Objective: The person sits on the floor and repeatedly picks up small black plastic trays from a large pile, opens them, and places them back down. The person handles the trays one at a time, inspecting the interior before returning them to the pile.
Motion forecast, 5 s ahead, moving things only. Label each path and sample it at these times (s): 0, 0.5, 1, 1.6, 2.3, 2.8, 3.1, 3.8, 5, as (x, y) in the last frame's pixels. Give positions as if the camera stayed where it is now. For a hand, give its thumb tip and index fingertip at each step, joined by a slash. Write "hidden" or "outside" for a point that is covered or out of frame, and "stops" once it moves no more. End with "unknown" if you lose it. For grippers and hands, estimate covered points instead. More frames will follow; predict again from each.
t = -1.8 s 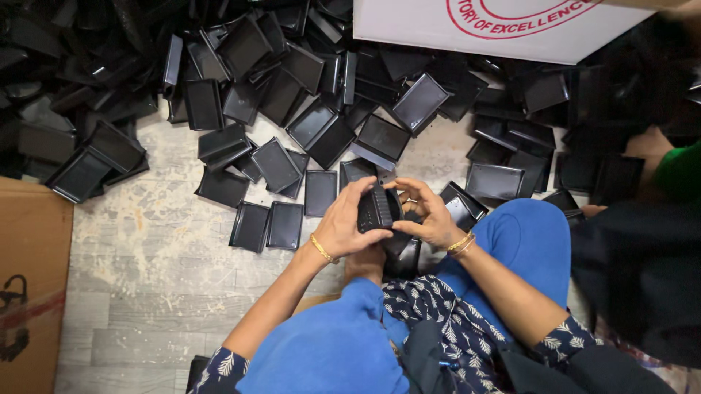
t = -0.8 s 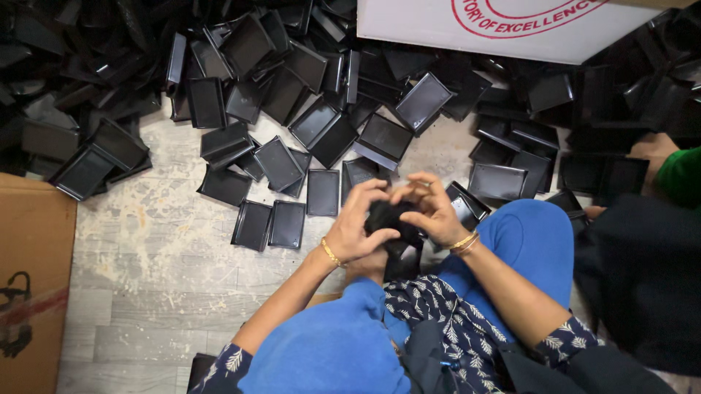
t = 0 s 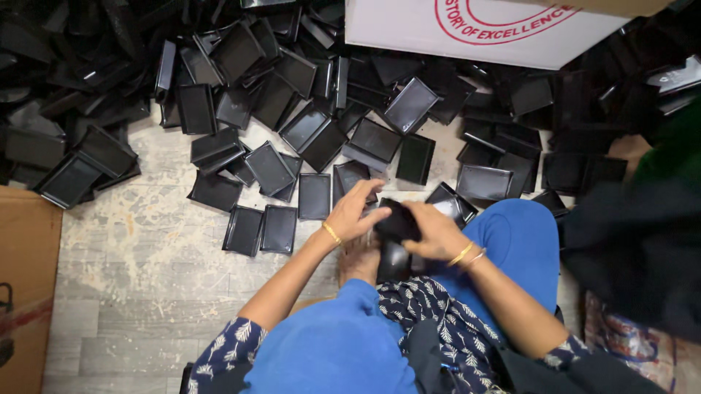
black plastic tray: (415, 160) (415, 160) (413, 156) (396, 192) (394, 188) (394, 191) (394, 194) hidden hidden
black plastic tray: (398, 222) (387, 213) (354, 189) (361, 199) (383, 195) (384, 194) (386, 196) hidden hidden
black plastic tray: hidden hidden hidden hidden (353, 164) (353, 164) (353, 164) (353, 164) (330, 153)
left hand: (384, 212)/(376, 180) (388, 239)/(380, 196) (365, 213)/(345, 180) (368, 223)/(362, 188) (377, 221)/(371, 188) (372, 209)/(367, 178) (369, 209)/(367, 180) (381, 224)/(381, 200) (347, 186)/(348, 173)
right hand: (402, 247)/(401, 202) (399, 208)/(393, 187) (395, 170)/(417, 145) (402, 214)/(400, 167) (404, 199)/(397, 165) (403, 204)/(405, 186) (403, 207)/(407, 190) (602, 20)/outside (439, 154)/(461, 117)

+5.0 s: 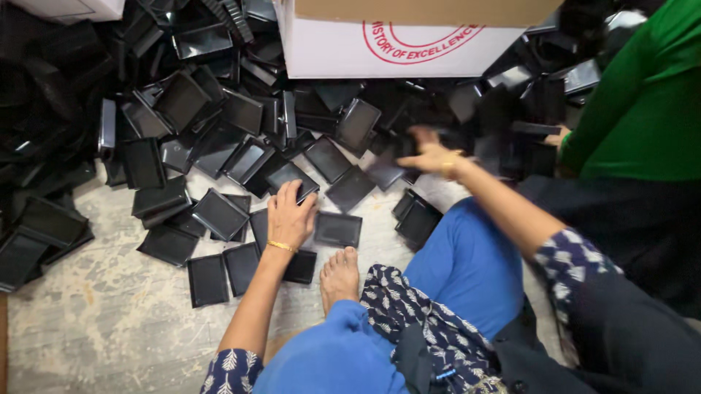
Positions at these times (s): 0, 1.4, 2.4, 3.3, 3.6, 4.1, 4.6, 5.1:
black plastic tray: (292, 181) (271, 200) (248, 197) (266, 198) (309, 214) (331, 229) (334, 228) (343, 229)
black plastic tray: hidden hidden hidden (343, 191) (348, 197) (337, 202) (336, 198) (349, 223)
left hand: (315, 210)/(314, 196) (284, 221)/(263, 202) (240, 211)/(235, 205) (265, 222)/(247, 196) (311, 242)/(297, 208) (326, 263)/(326, 230) (332, 262)/(334, 228) (314, 244)/(316, 217)
right hand: (397, 163)/(410, 127) (337, 193)/(347, 162) (377, 141)/(368, 122) (373, 182)/(368, 181) (359, 225)/(370, 214) (359, 247)/(343, 191) (361, 245)/(345, 185) (367, 229)/(350, 210)

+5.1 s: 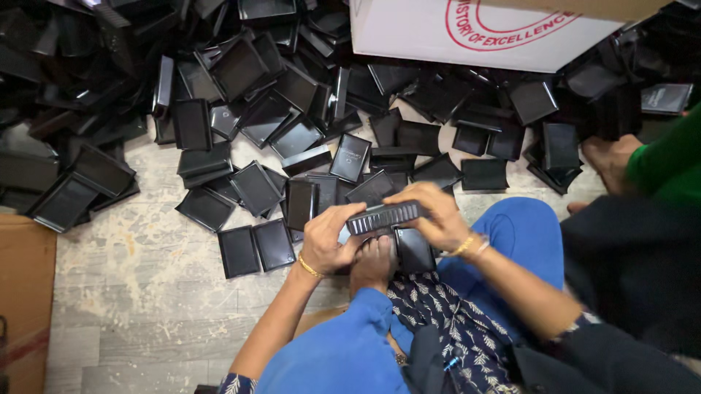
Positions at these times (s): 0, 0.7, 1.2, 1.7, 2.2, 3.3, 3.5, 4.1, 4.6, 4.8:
black plastic tray: hidden (302, 207) (318, 235) (259, 215) (248, 219) (380, 220) (376, 217) (381, 214) hidden hidden
left hand: (351, 229)/(357, 202) (307, 205)/(301, 194) (337, 238)/(319, 193) (277, 234)/(250, 208) (264, 234)/(236, 213) (387, 255)/(386, 209) (374, 234)/(364, 204) (358, 225)/(350, 197) (313, 154)/(298, 124) (308, 162)/(292, 133)
right hand: (405, 221)/(391, 199) (393, 171)/(388, 143) (336, 221)/(317, 214) (287, 148)/(249, 124) (308, 72)/(303, 68) (409, 223)/(411, 183) (404, 220)/(400, 181) (411, 210)/(406, 195) (371, 105)/(376, 74) (347, 145)/(360, 115)

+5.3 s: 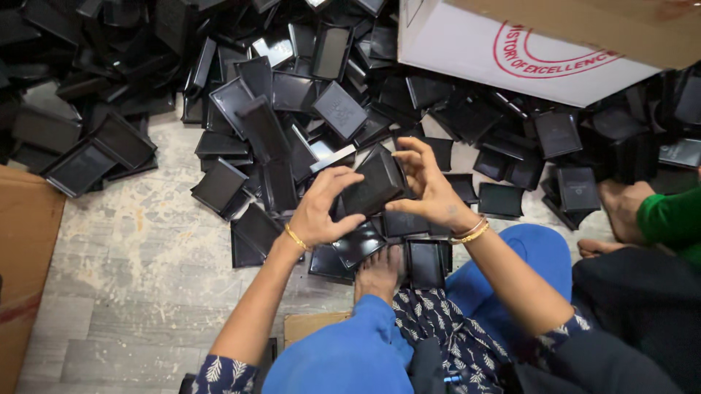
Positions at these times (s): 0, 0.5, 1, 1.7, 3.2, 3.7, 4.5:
glossy black plastic tray: (369, 185) (391, 176) (390, 182) hidden hidden hidden hidden
black plastic tray: (392, 172) (405, 163) (398, 175) hidden hidden hidden hidden
black plastic tray: hidden hidden (317, 199) (325, 207) (366, 207) (368, 210) (445, 105)
black plastic tray: hidden hidden hidden hidden (389, 198) (395, 202) (456, 108)
left hand: (358, 217)/(355, 176) (374, 224)/(370, 177) (367, 209)/(361, 174) (328, 180)/(317, 159) (376, 236)/(374, 203) (378, 242)/(379, 208) (345, 201)/(330, 170)
right hand: (389, 211)/(398, 142) (410, 177)/(419, 135) (404, 190)/(406, 165) (494, 25)/outside (391, 238)/(392, 184) (392, 238)/(396, 186) (528, 117)/(521, 93)

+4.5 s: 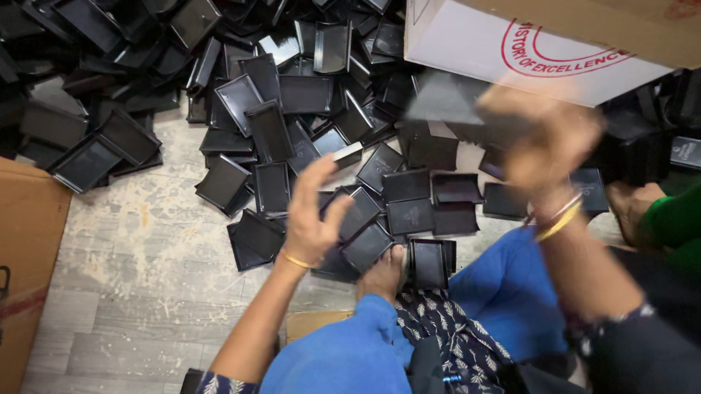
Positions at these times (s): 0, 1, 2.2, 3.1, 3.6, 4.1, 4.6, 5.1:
black plastic tray: hidden (336, 172) (315, 181) (331, 185) (329, 185) (328, 184) (354, 203) (375, 239)
glossy black plastic tray: hidden hidden hidden (378, 195) (359, 202) (389, 146) (420, 139) (420, 139)
black plastic tray: hidden hidden hidden hidden hidden (365, 193) (380, 204) (401, 205)
left hand: (349, 200)/(334, 168) (326, 191)/(314, 171) (317, 208)/(286, 173) (336, 209)/(307, 175) (337, 209)/(307, 177) (340, 211)/(310, 179) (352, 232)/(343, 197) (368, 271)/(368, 221)
right hand: (536, 117)/(530, 92) (344, 153)/(342, 148) (433, 108)/(455, 74) (386, 217)/(388, 150) (363, 237)/(371, 188) (386, 200)/(400, 156) (389, 228)/(386, 184) (416, 223)/(410, 177)

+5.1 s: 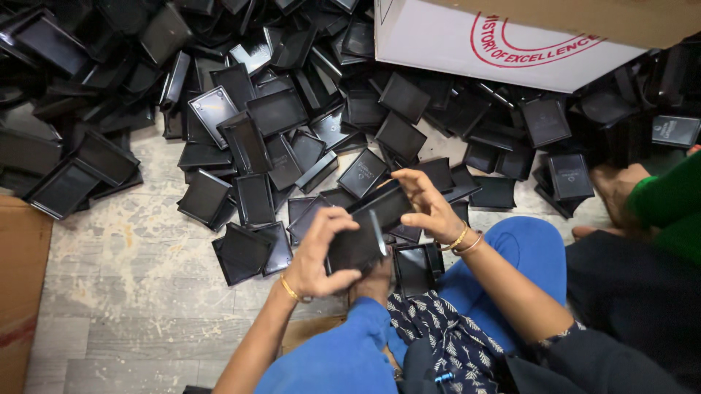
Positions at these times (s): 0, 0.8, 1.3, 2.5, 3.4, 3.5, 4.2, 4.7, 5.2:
black plastic tray: (356, 245) (126, 237) (121, 372) (121, 372) (121, 372) (121, 372) (121, 372) hidden hidden
black plastic tray: (386, 206) (387, 222) hidden hidden hidden hidden hidden hidden hidden
black plastic tray: hidden (253, 366) (237, 270) (320, 203) (378, 221) (378, 221) (388, 227) hidden hidden
black plastic tray: hidden hidden hidden hidden hidden hidden hidden (329, 220) (295, 213)
left hand: (356, 275)/(352, 225) (157, 247)/(114, 250) (233, 258)/(219, 264) (318, 214)/(287, 188) (365, 248)/(365, 212) (366, 249)/(366, 213) (354, 233)/(350, 204) (339, 244)/(333, 202) (312, 209)/(283, 189)
right hand: (402, 222)/(394, 176) (389, 259)/(388, 237) (400, 274)/(385, 230) (397, 202)/(386, 179) (385, 247)/(393, 181) (386, 247)/(396, 180) (416, 213)/(405, 194) (420, 194)/(429, 171) (529, 183)/(582, 162)

